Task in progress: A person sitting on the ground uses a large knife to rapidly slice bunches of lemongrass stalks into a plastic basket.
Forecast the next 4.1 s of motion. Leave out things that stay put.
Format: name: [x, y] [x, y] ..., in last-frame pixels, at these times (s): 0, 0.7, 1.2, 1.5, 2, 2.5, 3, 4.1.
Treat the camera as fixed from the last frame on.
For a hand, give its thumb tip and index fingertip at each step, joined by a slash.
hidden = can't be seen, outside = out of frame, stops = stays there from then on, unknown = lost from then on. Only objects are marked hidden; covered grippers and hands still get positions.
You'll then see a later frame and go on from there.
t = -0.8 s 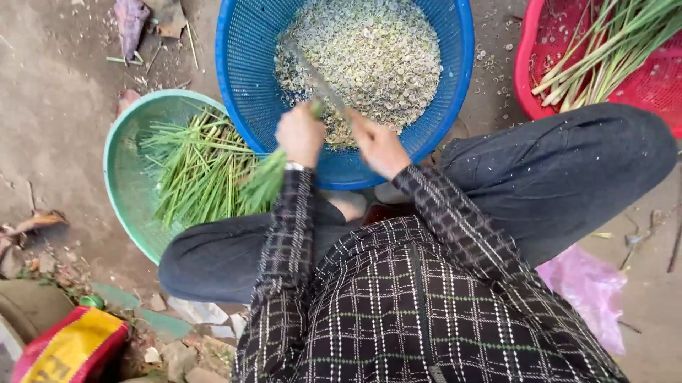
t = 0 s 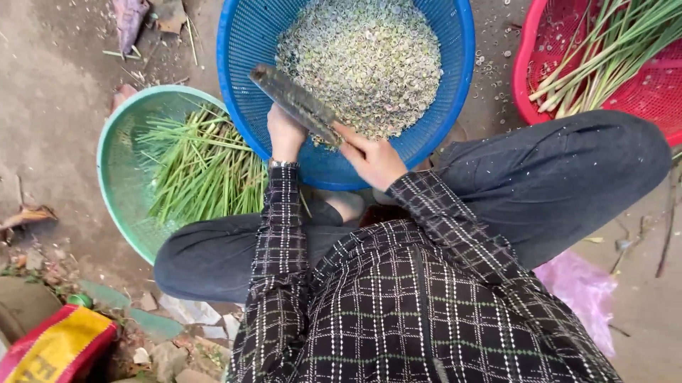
large knife: [298, 104] [302, 97] [344, 49] [349, 50] [323, 58] [308, 81] [326, 62] [296, 79]
bunch of lemongrass stalks: [273, 163] [277, 174] [307, 169] [306, 168] [307, 155] [279, 162] [295, 157] [291, 171]
left hand: [309, 115]/[310, 116] [317, 130]/[319, 126] [349, 138]/[343, 123] [341, 142]/[341, 123] [336, 127]/[337, 126] [315, 129]/[317, 125] [318, 127]/[320, 117] [331, 140]/[330, 137]
right hand: [349, 134]/[342, 119] [347, 132]/[342, 123] [348, 115]/[359, 68] [351, 105]/[361, 68] [357, 116]/[349, 99] [350, 128]/[344, 113] [358, 120]/[352, 106] [346, 106]/[340, 102]

